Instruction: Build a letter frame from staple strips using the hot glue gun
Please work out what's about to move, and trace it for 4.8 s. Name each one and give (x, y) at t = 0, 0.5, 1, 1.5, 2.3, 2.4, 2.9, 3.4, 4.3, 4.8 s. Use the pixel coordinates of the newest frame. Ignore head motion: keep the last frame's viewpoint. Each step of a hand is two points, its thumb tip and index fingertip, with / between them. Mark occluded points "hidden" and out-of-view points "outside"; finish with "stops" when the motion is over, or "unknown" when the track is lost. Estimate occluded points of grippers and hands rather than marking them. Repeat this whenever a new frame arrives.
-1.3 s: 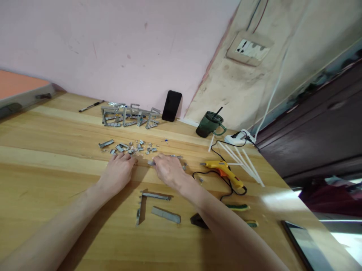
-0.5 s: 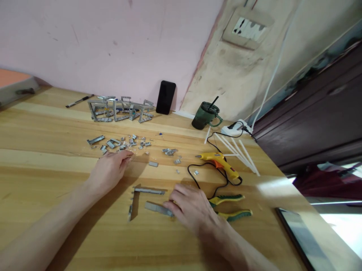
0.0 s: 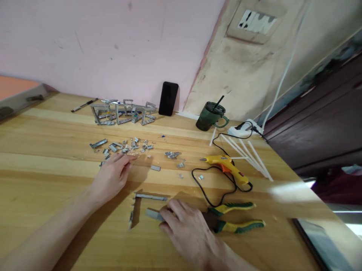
long straight staple strip: (155, 215) (154, 216) (155, 218) (157, 219) (157, 218) (157, 218) (171, 204) (181, 197) (180, 195) (188, 183)
left hand: (131, 163)/(136, 160) (135, 165)/(128, 175) (134, 163)/(127, 175) (139, 169)/(133, 179) (148, 180)/(149, 180) (150, 182)/(151, 182) (154, 187)/(156, 186) (159, 198)/(157, 196) (158, 196)/(156, 197) (158, 198)/(156, 199)
right hand: (163, 223)/(162, 218) (163, 223)/(163, 220) (164, 224)/(165, 222) (169, 210)/(172, 213) (165, 221)/(169, 218) (163, 224)/(166, 221) (172, 209)/(169, 208) (180, 194)/(177, 194) (180, 192)/(174, 192) (191, 187)/(185, 182)

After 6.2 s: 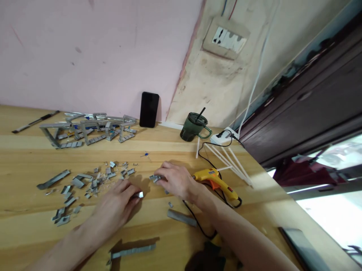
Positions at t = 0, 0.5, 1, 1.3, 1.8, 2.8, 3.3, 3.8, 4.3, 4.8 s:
short staple strip: (139, 195) (144, 203) (145, 201) (146, 201) (148, 203) (147, 207) (142, 211) stops
bent staple strip: (54, 179) (54, 179) (54, 179) (54, 179) (54, 179) (54, 179) (54, 179) (54, 179) (58, 175) (87, 205)
small clump of staple pieces: (156, 178) (156, 175) (149, 179) (153, 180) stops
left hand: (136, 195)/(141, 195) (139, 202)/(145, 207) (139, 204)/(148, 207) (145, 206)/(146, 205) (146, 192)/(145, 203) (149, 213)/(149, 205) (113, 171)/(116, 170) (57, 158)/(60, 159) (73, 170)/(70, 174) (108, 193)/(104, 197)
right hand: (157, 181)/(155, 176) (156, 173)/(154, 175) (151, 180)/(148, 179) (158, 179)/(155, 181) (150, 200)/(156, 204) (153, 210)/(152, 214) (150, 211)/(149, 212) (155, 206)/(155, 208) (155, 208)/(155, 212) (145, 215)/(143, 220)

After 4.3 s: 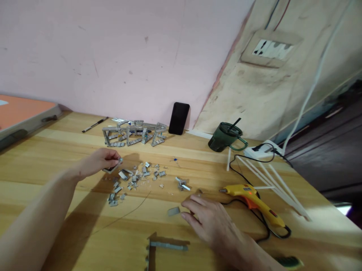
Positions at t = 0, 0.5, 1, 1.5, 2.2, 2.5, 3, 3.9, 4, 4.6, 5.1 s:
bent staple strip: (113, 166) (138, 192) (162, 221) (164, 210) (171, 239) (169, 250) (169, 237) (161, 226) (153, 213) (125, 192) (107, 179)
short staple strip: hidden hidden hidden hidden hidden hidden hidden hidden hidden (124, 170) (148, 191)
left hand: (122, 164)/(119, 166) (152, 186)/(146, 189) (170, 208)/(162, 212) (165, 222)/(160, 221) (166, 241)/(165, 244) (169, 243)/(160, 258) (171, 228)/(163, 251) (164, 214)/(153, 232) (153, 203)/(145, 216) (122, 171)/(127, 166) (150, 193)/(146, 198)
right hand: (185, 211)/(184, 215) (177, 215)/(174, 219) (167, 210)/(170, 215) (175, 215)/(168, 198) (173, 246)/(171, 245) (172, 249)/(178, 264) (178, 221)/(177, 250) (164, 225)/(163, 218) (167, 220)/(164, 215) (145, 208)/(143, 213) (151, 194)/(149, 190)

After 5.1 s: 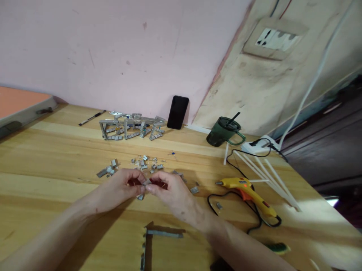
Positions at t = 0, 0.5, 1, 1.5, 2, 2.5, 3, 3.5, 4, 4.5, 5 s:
short staple strip: (171, 202) (171, 202) (171, 202) (178, 207) (185, 211) (180, 202) (176, 202) (179, 201) stops
short staple strip: (146, 183) (162, 180) (177, 192) (179, 211) (174, 204) (168, 201) (166, 201) (167, 201) (167, 201) stops
left hand: (148, 185)/(143, 190) (135, 186)/(135, 189) (132, 172)/(131, 179) (181, 208)/(177, 211) (178, 208)/(176, 207) (165, 200)/(165, 200) (167, 203)/(166, 199) (169, 201)/(168, 201) (168, 202)/(168, 199) (165, 199)/(164, 200) (164, 198)/(162, 200)
right hand: (149, 186)/(146, 182) (164, 178)/(165, 184) (179, 189)/(179, 195) (186, 208)/(181, 207) (191, 212)/(189, 215) (184, 204)/(182, 203) (182, 204)/(183, 205) (185, 199)/(185, 196) (187, 184)/(188, 182) (224, 206)/(222, 203) outside/(236, 251)

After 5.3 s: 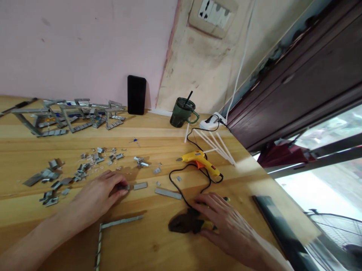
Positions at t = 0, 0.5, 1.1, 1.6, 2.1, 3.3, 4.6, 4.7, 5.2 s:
short staple strip: (126, 188) (124, 187) (125, 185) (127, 185) (137, 195) stops
yellow hot glue gun: (200, 161) (200, 161) (197, 158) (196, 153) (173, 173) (176, 171) (175, 171) (174, 172) (177, 170)
left hand: (124, 187)/(125, 189) (125, 187)/(126, 187) (127, 185)/(127, 184) (130, 184)/(132, 183) (139, 197)/(138, 196) (141, 198)/(138, 199) stops
right hand: (208, 227)/(191, 206) (211, 235)/(196, 216) (201, 174)/(203, 172) (196, 158)/(202, 156) (179, 175)/(187, 168) (181, 176)/(189, 170) stops

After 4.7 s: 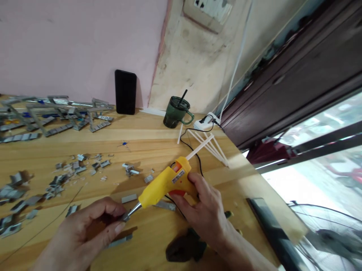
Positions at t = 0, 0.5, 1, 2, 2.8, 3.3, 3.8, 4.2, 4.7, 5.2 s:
short staple strip: (123, 218) (124, 217) (125, 216) (124, 218) (124, 218) (124, 218) (118, 208) (114, 201) (111, 201) (116, 210)
yellow hot glue gun: (167, 182) (170, 179) (170, 180) (169, 182) (170, 185) (170, 180) (174, 176) (183, 161) (182, 158) (187, 163)
right hand: (173, 189)/(182, 181) (176, 188)/(183, 180) (176, 188)/(184, 181) (175, 189)/(183, 182) (176, 190)/(186, 183) (177, 188)/(184, 181) (178, 183)/(186, 175) (185, 166)/(192, 162) (184, 162)/(190, 158) (156, 208)/(155, 205)

